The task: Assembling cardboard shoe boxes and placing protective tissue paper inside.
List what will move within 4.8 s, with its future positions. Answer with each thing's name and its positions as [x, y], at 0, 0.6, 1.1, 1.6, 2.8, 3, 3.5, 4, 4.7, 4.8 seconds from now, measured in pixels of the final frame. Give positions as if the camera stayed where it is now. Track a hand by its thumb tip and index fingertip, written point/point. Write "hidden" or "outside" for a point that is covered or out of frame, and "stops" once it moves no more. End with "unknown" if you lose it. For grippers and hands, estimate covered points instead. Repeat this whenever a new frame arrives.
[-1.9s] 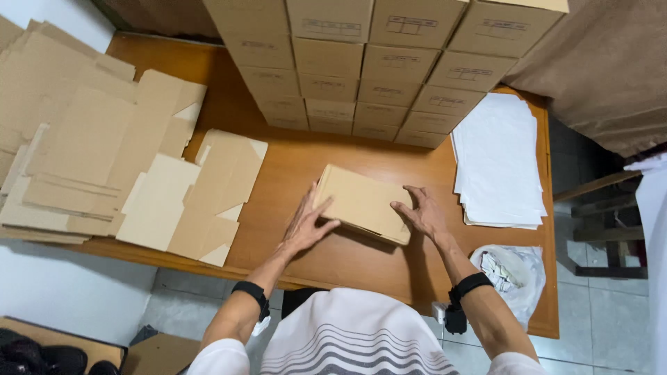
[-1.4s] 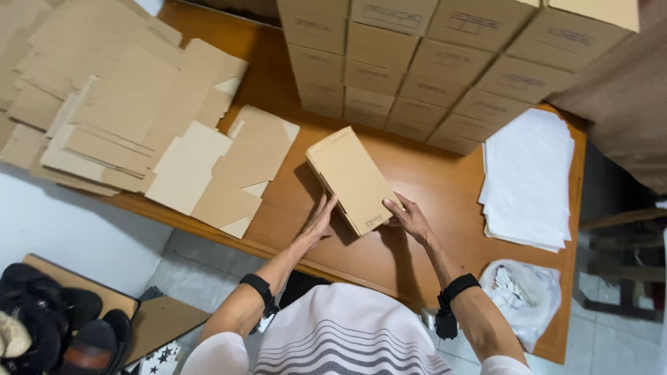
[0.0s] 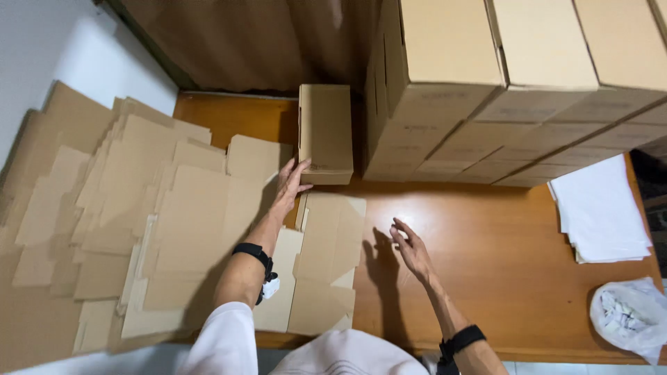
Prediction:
cardboard shoe box: [325, 133] [334, 151] stops
cardboard shoe box: [313, 265] [313, 265] [305, 265] [361, 269] [471, 266] [483, 272] [520, 287] [492, 293] [465, 272] [462, 271]
left hand: [308, 163]/[293, 160] [312, 170]/[305, 164] [311, 239]/[299, 224] [358, 243]/[351, 227] [447, 324]/[438, 295] [457, 316]/[444, 295] [480, 305]/[452, 262] [445, 283]/[445, 260] [404, 248]/[406, 242] [403, 247]/[405, 240]
right hand: [393, 230]/[395, 218] [370, 247]/[372, 239] [355, 244]/[358, 243] [410, 254]/[411, 260] [535, 301]/[536, 279] [547, 289]/[546, 282] [574, 263]/[568, 254] [529, 249]/[522, 238] [530, 318]/[523, 286] [520, 319]/[515, 289]

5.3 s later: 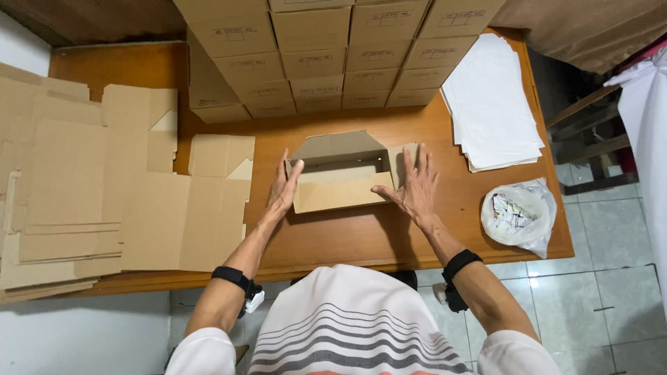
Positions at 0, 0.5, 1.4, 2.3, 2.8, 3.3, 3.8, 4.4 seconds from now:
left hand: [298, 163]/[283, 150] [317, 174]/[295, 151] [326, 176]/[295, 150] [325, 174]/[300, 150] [287, 155]/[296, 164] [300, 170]/[294, 166] [305, 187]/[294, 172] [312, 184]/[301, 154]
right hand: [374, 192]/[403, 149] [381, 186]/[392, 155] [371, 198]/[377, 180] [376, 167]/[395, 147] [413, 143]/[398, 154] [407, 160]/[405, 167] [390, 178]/[398, 169] [446, 157]/[452, 150]

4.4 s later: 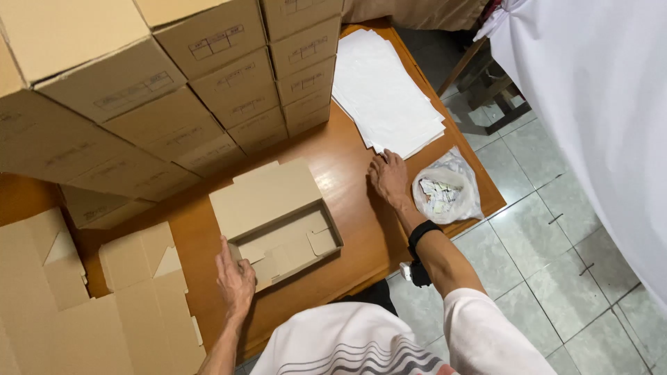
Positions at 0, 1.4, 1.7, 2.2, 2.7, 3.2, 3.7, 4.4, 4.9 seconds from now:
cardboard shoe box: [277, 227] [291, 220] [293, 224] [297, 228] [299, 231] [297, 230] [294, 231] [295, 229] [288, 234]
white tissue paper sheet: [386, 94] [385, 92] [367, 142] [287, 226] [292, 233] [300, 239] [297, 238] [295, 221] [290, 227]
left hand: [242, 262]/[218, 236] [246, 247]/[234, 226] [249, 252]/[237, 230] [251, 240]/[241, 227] [266, 235]/[263, 222] [272, 235]/[267, 226] [271, 235]/[271, 223] [273, 240]/[273, 227] [267, 240]/[265, 227]
right hand: [371, 170]/[374, 160] [392, 130]/[396, 132] [346, 177]/[345, 165] [275, 275]/[281, 267] [288, 251]/[291, 244] [303, 245]/[297, 224] [292, 258]/[289, 243] [299, 255]/[292, 250] [311, 216]/[300, 206]

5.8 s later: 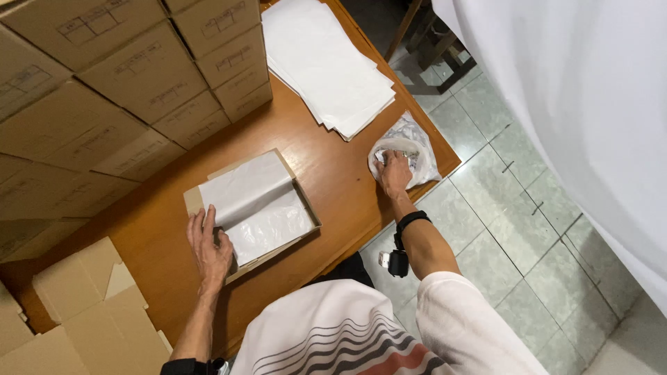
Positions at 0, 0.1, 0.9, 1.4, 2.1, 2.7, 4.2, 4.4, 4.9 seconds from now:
cardboard shoe box: [253, 216] [256, 216] [259, 212] [254, 210] [253, 209] [252, 212] [235, 200] [239, 200] [246, 203]
white tissue paper sheet: [256, 208] [256, 208] [250, 214] [238, 223] [234, 252] [195, 269] stops
small silica gel packet: hidden [387, 156] [263, 227] [263, 227] hidden hidden hidden hidden hidden
left hand: [221, 234]/[213, 206] [223, 232]/[213, 205] [228, 220]/[221, 205] [224, 231]/[227, 222] [248, 250]/[243, 234] [213, 255]/[199, 236] [217, 254]/[191, 235] [218, 256]/[193, 235] [221, 255]/[187, 236]
right hand: [377, 161]/[384, 155] [382, 157]/[388, 155] [288, 183]/[296, 175] [295, 195]/[285, 188] [293, 230]/[293, 220] [292, 205]/[287, 188] [294, 200]/[294, 184] [295, 170]/[291, 158] [292, 171]/[288, 160]

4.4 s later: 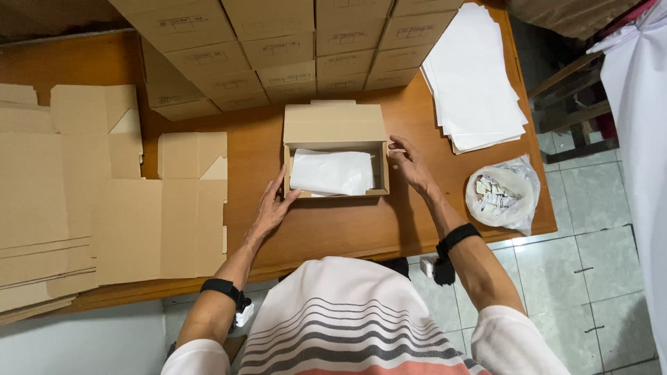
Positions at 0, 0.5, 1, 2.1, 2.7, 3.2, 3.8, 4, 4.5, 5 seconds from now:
cardboard shoe box: [336, 154] [338, 160] [334, 169] [334, 168] [331, 175] [316, 163] [253, 174] [222, 171] [102, 97] [115, 26]
left hand: [299, 192]/[285, 165] [300, 192]/[277, 164] [312, 208]/[297, 167] [316, 201]/[315, 177] [301, 194]/[305, 172] [289, 178]/[261, 173] [282, 215]/[244, 203] [257, 218]/[224, 208] [129, 155]/[123, 149] [122, 85]/[131, 80]
right hand: [394, 152]/[392, 141] [390, 151]/[390, 141] [363, 187]/[367, 164] [353, 200]/[348, 177] [369, 163]/[375, 142] [352, 166]/[364, 151] [311, 181]/[305, 168] [288, 190]/[281, 169] [170, 139]/[176, 115] [151, 95]/[171, 67]

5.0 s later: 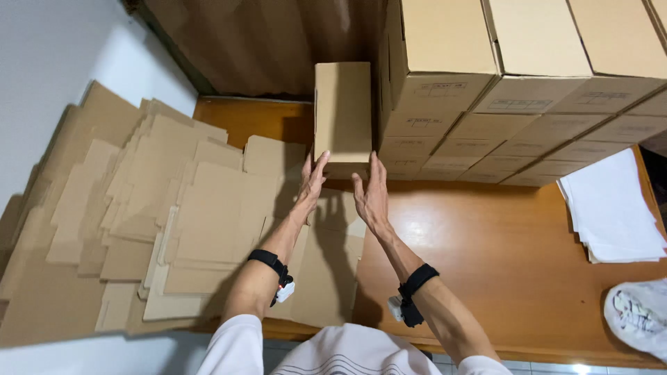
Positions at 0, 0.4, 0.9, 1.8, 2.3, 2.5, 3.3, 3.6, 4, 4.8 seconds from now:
flat cardboard box blank: [315, 260] [315, 260] [315, 260] [306, 266] [329, 263] [368, 267] [556, 270] [524, 288] [493, 294] [440, 306]
left hand: [326, 156]/[318, 149] [335, 150]/[327, 142] [333, 140]/[327, 130] [323, 242]/[316, 229] [385, 281]/[364, 233] [399, 265]/[389, 238] [510, 261]/[495, 259] [457, 295]/[445, 284] [445, 308]/[414, 294] [388, 315]/[351, 296]
right hand: [357, 172]/[374, 152] [359, 182]/[375, 158] [351, 179]/[364, 151] [365, 247]/[362, 234] [376, 246]/[377, 243] [406, 248]/[407, 245] [577, 245]/[561, 231] [528, 290]/[503, 273] [476, 294]/[464, 277] [490, 278]/[495, 272]

